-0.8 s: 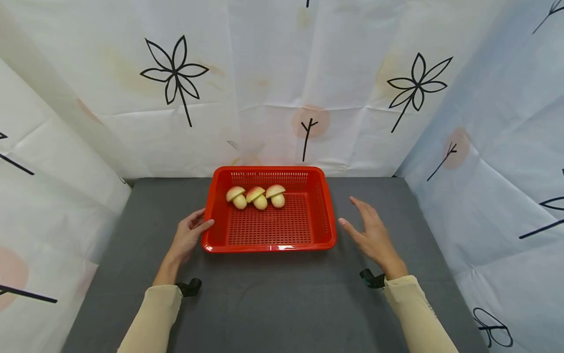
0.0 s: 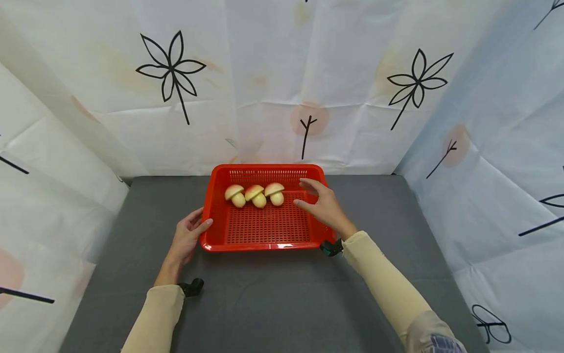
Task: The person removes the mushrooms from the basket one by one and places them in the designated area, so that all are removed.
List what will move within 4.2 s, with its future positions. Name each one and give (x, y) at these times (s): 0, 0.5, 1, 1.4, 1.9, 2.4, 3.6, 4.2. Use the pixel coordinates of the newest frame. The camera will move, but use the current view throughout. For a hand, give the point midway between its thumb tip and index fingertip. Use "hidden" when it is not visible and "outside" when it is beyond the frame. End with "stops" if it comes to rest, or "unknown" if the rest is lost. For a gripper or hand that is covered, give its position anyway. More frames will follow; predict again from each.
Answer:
yellow toy mushroom with reddish cap: (275, 193) (275, 193) (275, 193) (275, 193) (275, 193) (274, 194) (284, 183) (325, 176)
right hand: (295, 191) (278, 187) (273, 190) (273, 192) (272, 195) (272, 197) (282, 185) (324, 177)

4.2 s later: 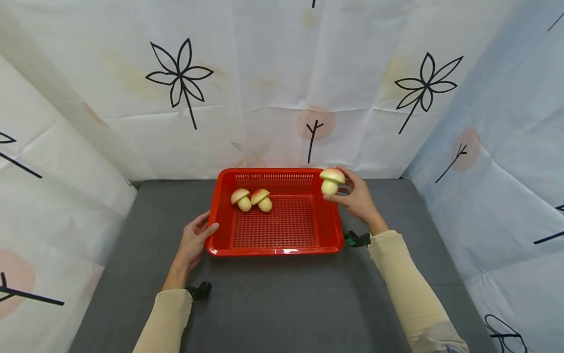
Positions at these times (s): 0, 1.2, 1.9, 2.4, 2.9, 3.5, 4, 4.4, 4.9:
yellow toy mushroom with reddish cap: (331, 180) (359, 198) (357, 199) stops
right hand: (330, 181) (360, 199) (357, 201) stops

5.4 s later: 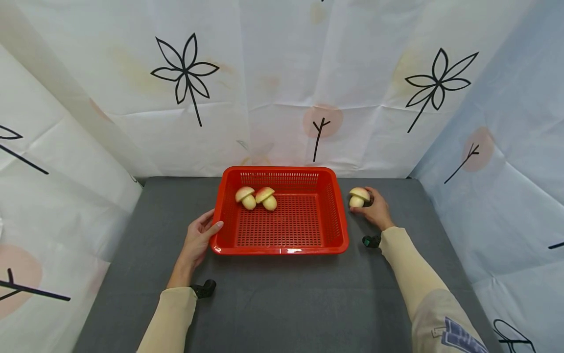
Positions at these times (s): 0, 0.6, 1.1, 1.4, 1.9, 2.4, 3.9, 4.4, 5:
right hand: (359, 198) (363, 197) (366, 191) (361, 188) (340, 181) (309, 183) (264, 196) (261, 198) (264, 205)

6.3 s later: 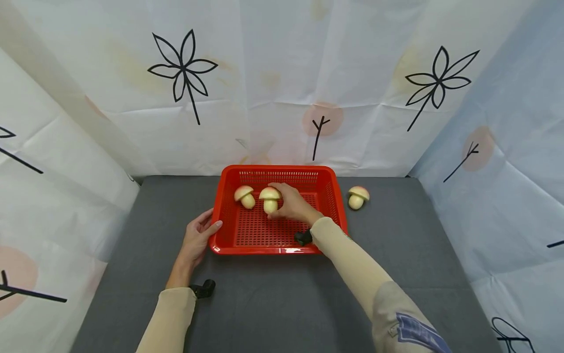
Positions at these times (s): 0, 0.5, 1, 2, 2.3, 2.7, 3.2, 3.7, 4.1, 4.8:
yellow toy mushroom with reddish cap: (270, 199) (281, 195) (298, 193) (356, 188) (373, 188) (384, 192) (382, 196) (379, 200) stops
right hand: (266, 201) (275, 197) (293, 196) (352, 190) (370, 191) (382, 193) (381, 197) (379, 200) (378, 200) (381, 197)

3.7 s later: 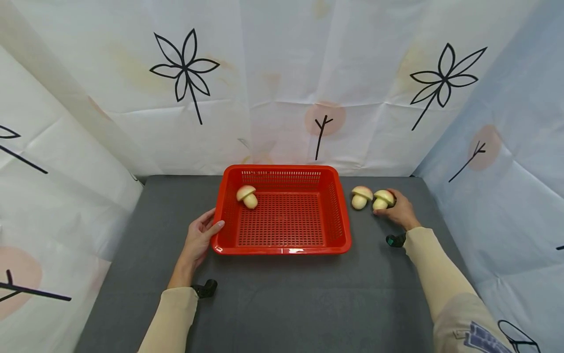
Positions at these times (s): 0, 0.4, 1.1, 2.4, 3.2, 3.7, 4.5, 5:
right hand: (383, 200) (381, 200) (385, 197) (357, 177) (311, 178) unknown

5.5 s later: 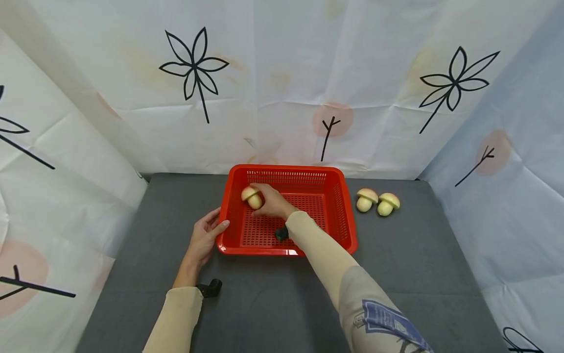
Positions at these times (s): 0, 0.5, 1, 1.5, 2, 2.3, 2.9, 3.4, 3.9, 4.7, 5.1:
yellow toy mushroom with reddish cap: (252, 197) (251, 200) (253, 205) (253, 204) (254, 201) (256, 199) (269, 193) (288, 194) (312, 191) (360, 192) (383, 194)
right hand: (248, 200) (246, 203) (249, 207) (249, 206) (250, 204) (252, 200) (264, 195) (283, 196) (308, 194) (357, 194) (379, 196)

